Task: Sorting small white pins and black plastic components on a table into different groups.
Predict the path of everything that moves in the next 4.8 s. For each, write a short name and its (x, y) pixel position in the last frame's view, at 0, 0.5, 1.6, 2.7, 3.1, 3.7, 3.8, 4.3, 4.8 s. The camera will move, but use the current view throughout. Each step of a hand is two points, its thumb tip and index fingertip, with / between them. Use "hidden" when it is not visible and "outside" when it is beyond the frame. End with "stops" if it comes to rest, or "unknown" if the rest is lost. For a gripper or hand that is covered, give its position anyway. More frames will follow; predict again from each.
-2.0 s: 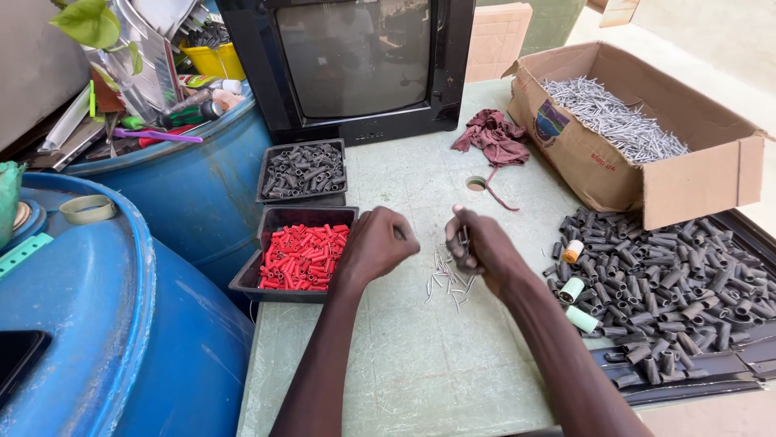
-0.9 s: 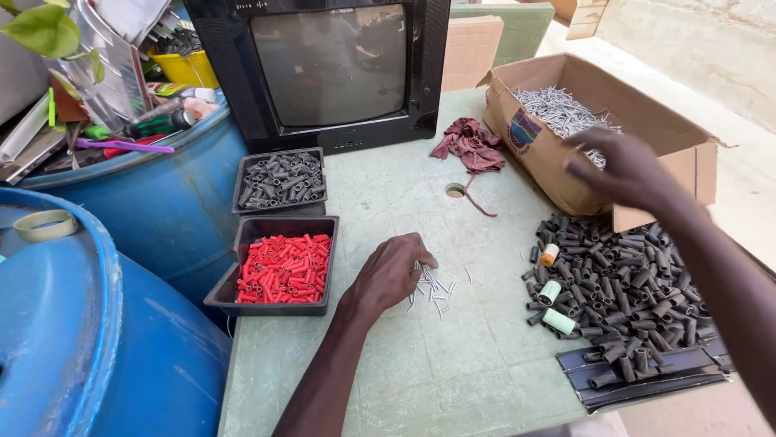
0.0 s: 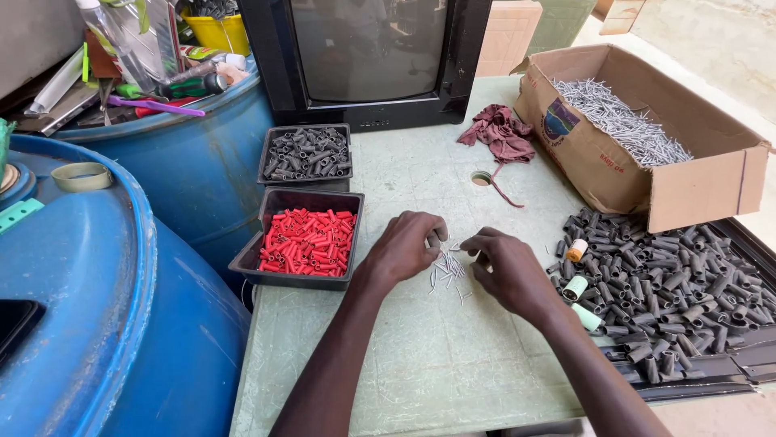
bunch of white pins: (449, 268) (445, 262) (439, 262) (449, 251) (460, 254) (644, 125) (700, 97) hidden hidden
left hand: (436, 254)/(441, 246) (433, 280)/(431, 255) (426, 262)/(430, 258) (432, 250)/(433, 258) (450, 236)/(455, 232) (445, 209)/(452, 198) (446, 215)/(452, 207) (441, 260)/(443, 262) (433, 248)/(427, 253)
right hand: (473, 270)/(463, 256) (460, 294)/(456, 278) (443, 279)/(442, 258) (452, 258)/(449, 257) (455, 247)/(447, 241) (653, 114)/(651, 102) (727, 80)/(707, 79) (496, 255)/(487, 253) (447, 276)/(457, 276)

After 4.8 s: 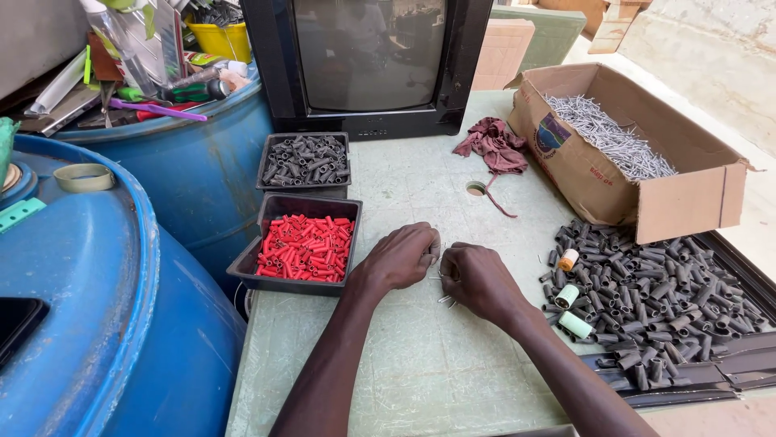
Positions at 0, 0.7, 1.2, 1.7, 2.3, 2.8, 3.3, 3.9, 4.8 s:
small bunch of white pins: (445, 295) (449, 297) (452, 293) (458, 288) hidden hidden hidden (468, 270) hidden
left hand: (431, 255)/(425, 260) (422, 245)/(422, 247) (420, 241)/(421, 248) (421, 242)/(421, 250) (436, 255)/(430, 257) (427, 244)/(424, 249) (431, 241)/(428, 249) (476, 232)/(484, 227) (440, 277)/(431, 277)
right hand: (444, 283)/(454, 283) (433, 270)/(438, 275) (452, 295)/(443, 292) (446, 287)/(450, 295) (466, 283)/(458, 280) (471, 293)/(462, 291) (490, 260)/(481, 260) (477, 243)/(458, 248) (460, 299)/(463, 298)

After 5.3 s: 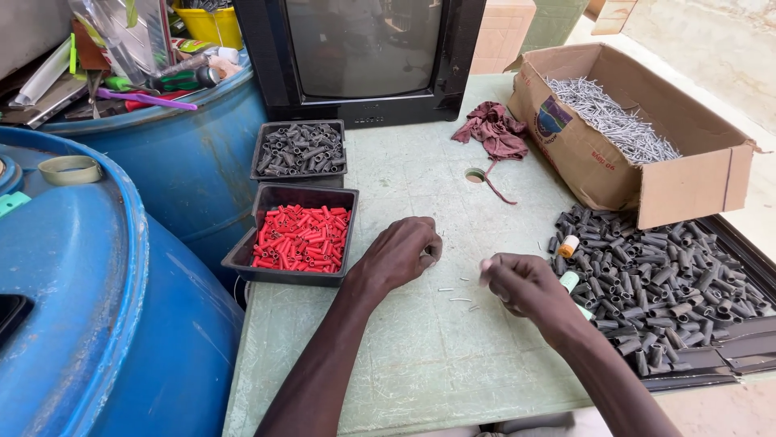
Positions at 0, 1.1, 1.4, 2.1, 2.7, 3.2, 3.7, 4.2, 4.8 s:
left hand: (431, 264)/(427, 263) (440, 291)/(444, 287) (443, 293)/(449, 292) (430, 271)/(432, 274) (422, 234)/(417, 239) (470, 251)/(472, 249) (475, 220)/(478, 198) (417, 191)/(428, 169) (432, 205)/(431, 184)
right hand: (488, 267)/(483, 288) (465, 303)/(460, 301) (478, 270)/(471, 279) (471, 299)/(471, 303) (465, 283)/(469, 283) (468, 239)/(464, 253) (620, 118)/(622, 148) (573, 131)/(576, 114) (449, 237)/(454, 232)

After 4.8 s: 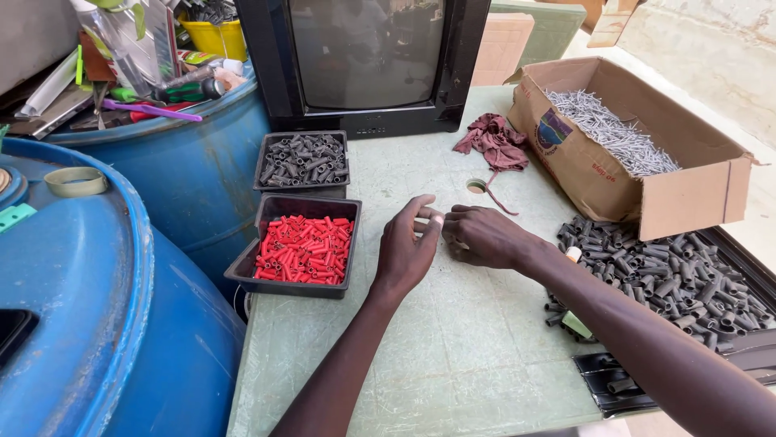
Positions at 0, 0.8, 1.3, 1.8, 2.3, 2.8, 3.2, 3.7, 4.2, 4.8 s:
maroon cloth rag: (493, 142) (493, 142) (471, 161) (464, 216) (464, 277) (474, 150) (483, 170) (504, 184) (477, 174) (503, 171)
left hand: (436, 220)/(434, 198) (422, 219)/(417, 195) (394, 197)/(388, 171) (395, 198)/(390, 173) (398, 206)/(395, 180) (411, 212)/(411, 188) (430, 226)/(436, 201) (436, 232)/(440, 210) (443, 235)/(446, 208) (499, 254)/(512, 242)
right hand: (452, 251)/(457, 246) (491, 148)/(494, 108) (494, 190)/(484, 177) (451, 232)/(437, 214) (459, 295)/(455, 291) (474, 176)/(467, 163) (480, 171)/(473, 167) (532, 201)/(526, 196) (487, 179)/(486, 162) (547, 266)/(553, 259)

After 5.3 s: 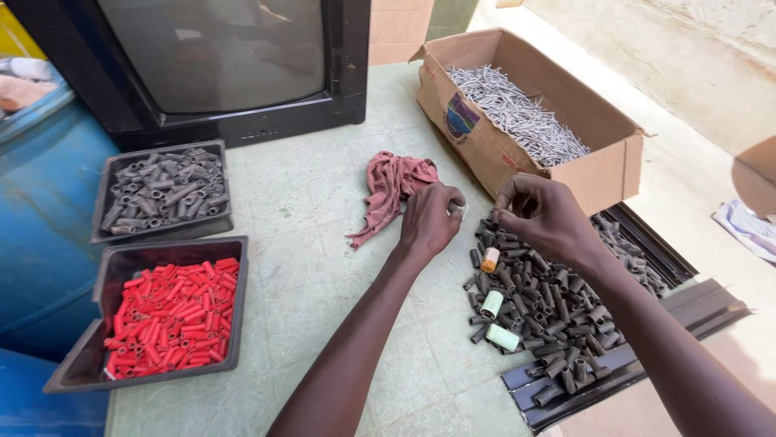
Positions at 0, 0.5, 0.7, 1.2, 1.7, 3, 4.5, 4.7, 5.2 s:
maroon cloth rag: (393, 186) (393, 186) (393, 186) (393, 186) (393, 186) (393, 186) (383, 181) (336, 277) (349, 136)
few stray white pins: (462, 210) (456, 198) (453, 193) (509, 183) (515, 196) hidden hidden hidden hidden
left hand: (458, 214)/(463, 206) (458, 203)/(459, 211) (446, 200)/(451, 197) (501, 189)/(501, 190) (508, 199)/(504, 206) (413, 212)/(405, 168) (307, 249)/(312, 217) (283, 247)/(287, 212) (296, 250)/(301, 215)
right hand: (494, 220)/(495, 215) (466, 258)/(465, 258) (457, 265)/(464, 262) (505, 183)/(497, 187) (512, 197)/(505, 195) (562, 141)/(555, 123) (405, 190)/(403, 176) (343, 264)/(336, 262) (380, 124)/(374, 130)

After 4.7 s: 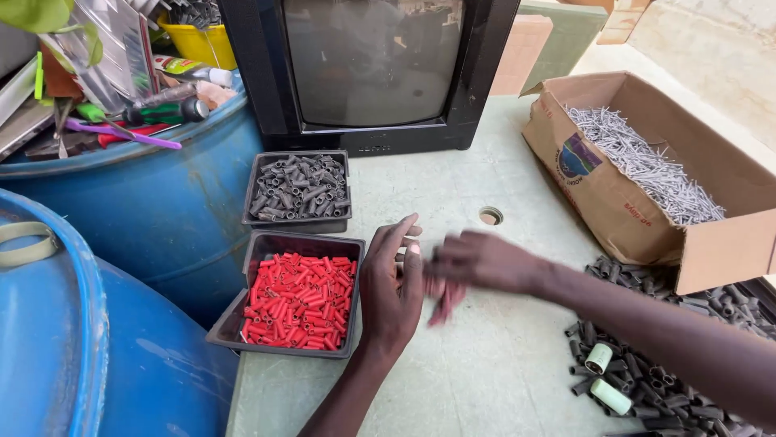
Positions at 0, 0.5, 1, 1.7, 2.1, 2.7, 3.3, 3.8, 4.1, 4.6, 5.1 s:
maroon cloth rag: (446, 286) (453, 156) (507, 191) (522, 255) (566, 259) (558, 303) (503, 292) (645, 365) (540, 320) (611, 407) (603, 364)
left hand: (411, 249)/(417, 219) (415, 254)/(424, 224) (379, 229)/(417, 207) (417, 235)/(486, 206) (444, 277)/(515, 237) (502, 232)/(493, 208) (459, 217)/(462, 213) (560, 290)/(561, 275) (477, 219)/(485, 211) (530, 283)/(524, 250) (531, 254)/(536, 234)
right hand: (441, 276)/(434, 274) (482, 149)/(474, 154) (507, 172)/(518, 172) (478, 165)/(484, 178) (506, 170)/(502, 187) (535, 218)/(471, 203) (621, 283)/(528, 243) (551, 277)/(511, 260) (658, 293)/(555, 254) (543, 265)/(509, 215) (530, 264)/(519, 309)

